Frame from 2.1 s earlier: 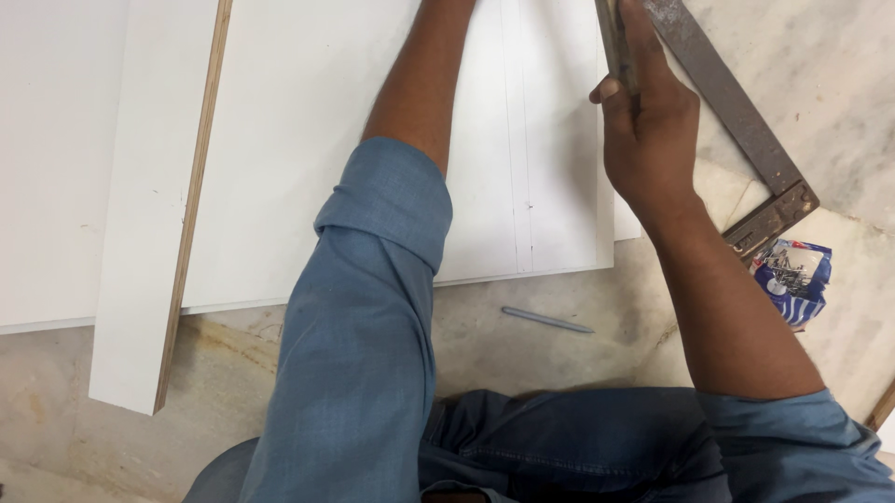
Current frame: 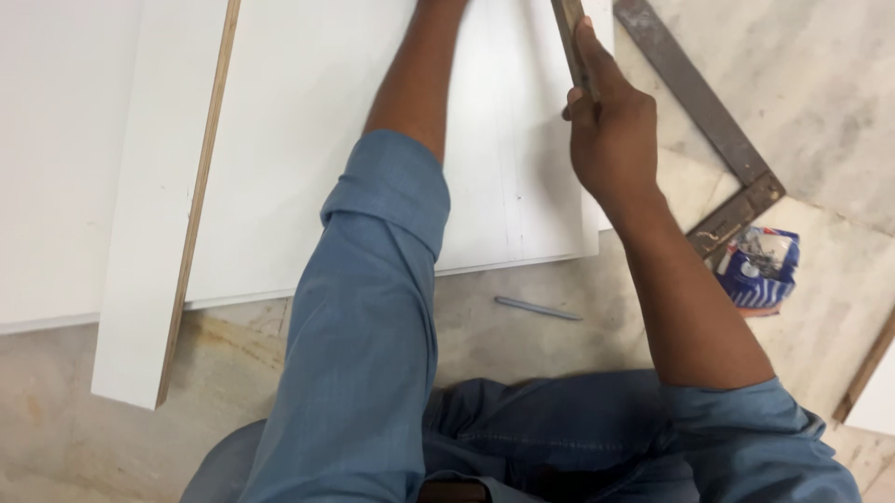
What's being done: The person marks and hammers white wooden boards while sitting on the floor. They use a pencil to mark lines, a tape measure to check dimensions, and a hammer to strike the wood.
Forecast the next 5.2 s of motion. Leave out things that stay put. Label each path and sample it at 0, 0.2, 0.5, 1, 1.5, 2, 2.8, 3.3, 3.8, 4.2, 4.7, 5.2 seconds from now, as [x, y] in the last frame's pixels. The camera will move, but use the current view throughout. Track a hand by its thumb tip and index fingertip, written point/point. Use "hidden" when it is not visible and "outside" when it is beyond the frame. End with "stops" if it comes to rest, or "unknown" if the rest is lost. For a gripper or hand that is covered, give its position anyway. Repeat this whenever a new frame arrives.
hammer with wooden handle: [573, 39] [621, 86] [694, 195] [675, 219] [697, 193] outside [691, 124] [612, 281] [644, 248] [686, 260] [678, 257] [680, 274]
narrow white wooden strip: [165, 182] [165, 182] [165, 182] [165, 182] [165, 182] [165, 182] [165, 182] [165, 182] [165, 182] [168, 168] [193, 383] [257, 499]
right hand: [579, 97]/[591, 22] [611, 200]/[616, 166] [684, 258]/[660, 257] [656, 252]/[636, 253] [649, 260]/[668, 231] [646, 100]/[697, 28] [662, 231]/[718, 176] [609, 351]/[626, 329] [633, 323]/[659, 290] [648, 300]/[658, 286] [624, 296]/[663, 284] [616, 294]/[686, 269]

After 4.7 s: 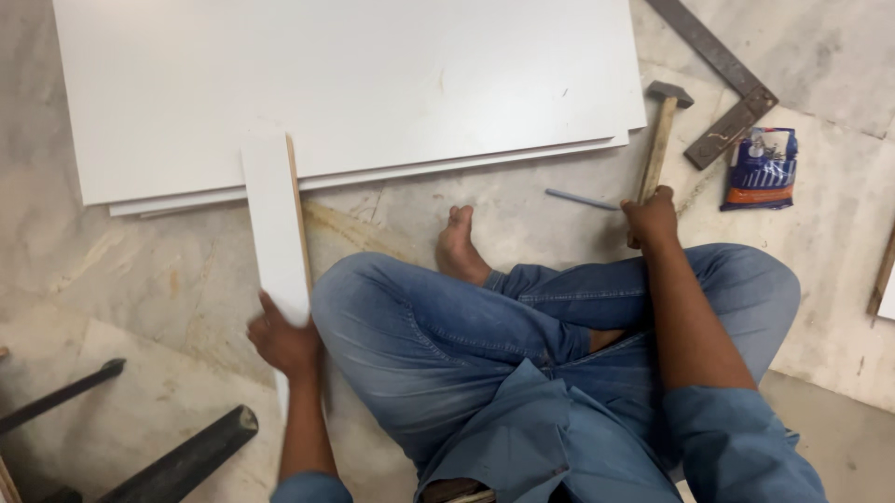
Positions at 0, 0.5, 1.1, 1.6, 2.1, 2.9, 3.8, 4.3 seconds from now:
hammer with wooden handle: [656, 156] [655, 149] [643, 134] stops
narrow white wooden strip: [284, 265] [319, 382] [273, 288] stops
large white board: [343, 56] [343, 56] [353, 47] [307, 30] [411, 69] outside [456, 75] [510, 39]
grey-blue pencil: [582, 198] [582, 198] [582, 198] [582, 198] [582, 198] [582, 198] [582, 198] [595, 124]
left hand: [317, 306]/[259, 294] [329, 371]/[278, 374] [195, 175]/[132, 181] [141, 176]/[83, 180] unknown
right hand: [624, 202]/[654, 193] [614, 188]/[659, 146] [596, 141]/[645, 89] [597, 110]/[629, 47] [701, 83]/[741, 39] [682, 81]/[688, 68] [623, 148]/[630, 138] [597, 155]/[603, 149]

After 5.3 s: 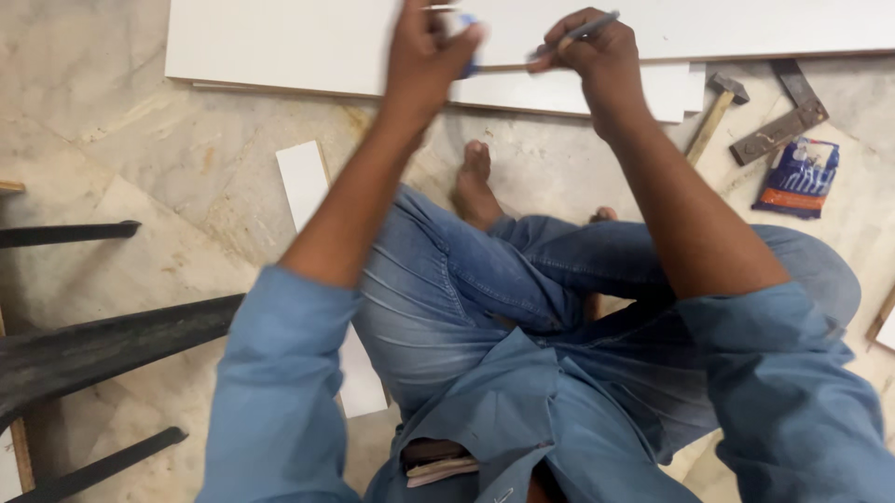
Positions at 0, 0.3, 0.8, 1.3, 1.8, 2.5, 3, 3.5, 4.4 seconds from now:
grey-blue pencil: [576, 34] [556, 14] outside outside outside hidden hidden outside outside
blue tape measure: [463, 42] outside [526, 27] outside outside [615, 8] [608, 16] [610, 29] [618, 29]
left hand: [476, 35]/[449, 13] outside [509, 25]/[502, 20] [410, 26]/[403, 20] [403, 25]/[400, 23] [505, 60]/[523, 21] [557, 83]/[575, 22] [562, 91]/[576, 33] [565, 99]/[572, 48]
right hand: [562, 41]/[556, 38] outside [531, 26]/[530, 11] [612, 7]/[620, 1] [601, 19]/[614, 8] [596, 19]/[617, 9] [590, 29]/[612, 16] outside [554, 8]/outside

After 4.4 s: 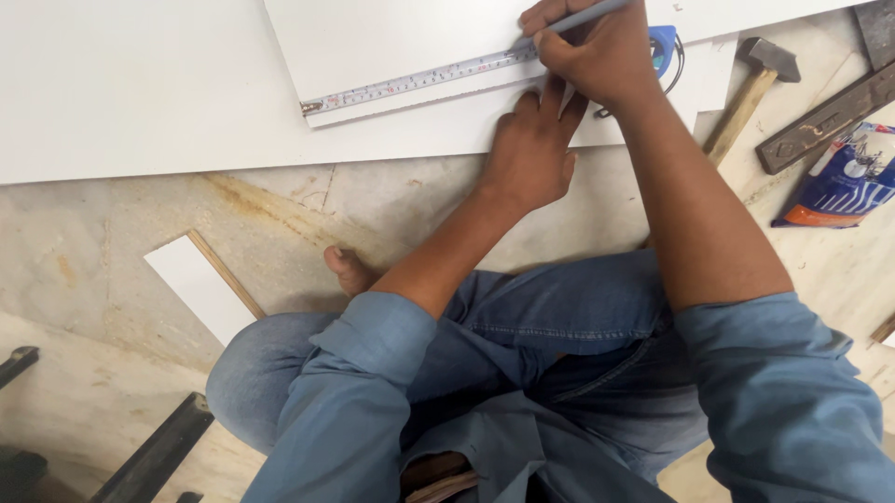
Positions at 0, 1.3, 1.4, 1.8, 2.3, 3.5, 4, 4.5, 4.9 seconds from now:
large white board: [454, 25] [454, 25] [454, 25] [454, 25] [454, 25] [454, 25] [454, 25] [454, 25] [630, 51]
grey-blue pencil: [576, 20] [565, 26] [566, 27] [549, 29] [553, 36] [554, 30] [701, 37] [825, 43] [877, 38]
blue tape measure: [659, 50] [660, 56] [660, 57] [674, 45] [677, 51] [675, 51] [627, 62] [631, 64] [612, 123]
left hand: [567, 160]/[580, 84] [566, 161]/[580, 91] [567, 161]/[581, 90] [571, 160]/[589, 77] [572, 160]/[591, 81] [568, 156]/[588, 81] [570, 150]/[595, 70] [536, 95]/[571, 34] [562, 105]/[567, 97]
right hand: [551, 36]/[535, 26] [545, 36]/[536, 25] [547, 36]/[536, 26] [572, 25]/[577, 31] stops

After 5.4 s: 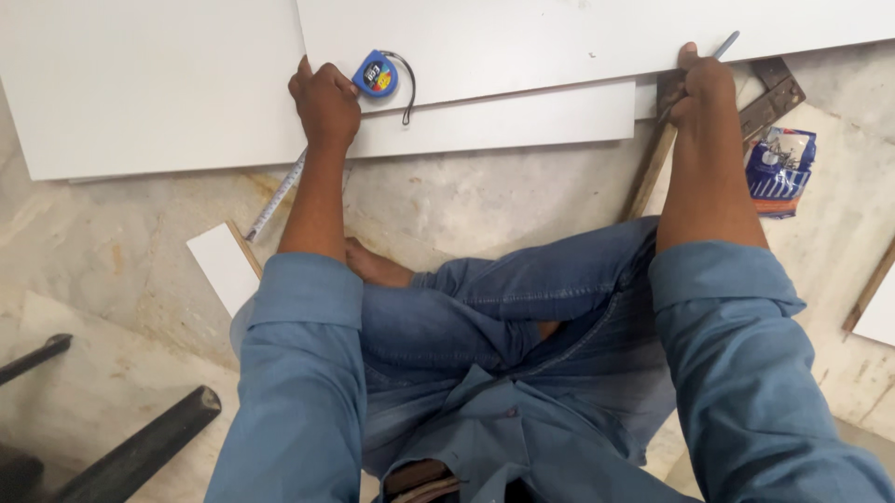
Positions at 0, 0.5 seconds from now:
large white board: [573, 35] [611, 7]
blue tape measure: [375, 75] [379, 96]

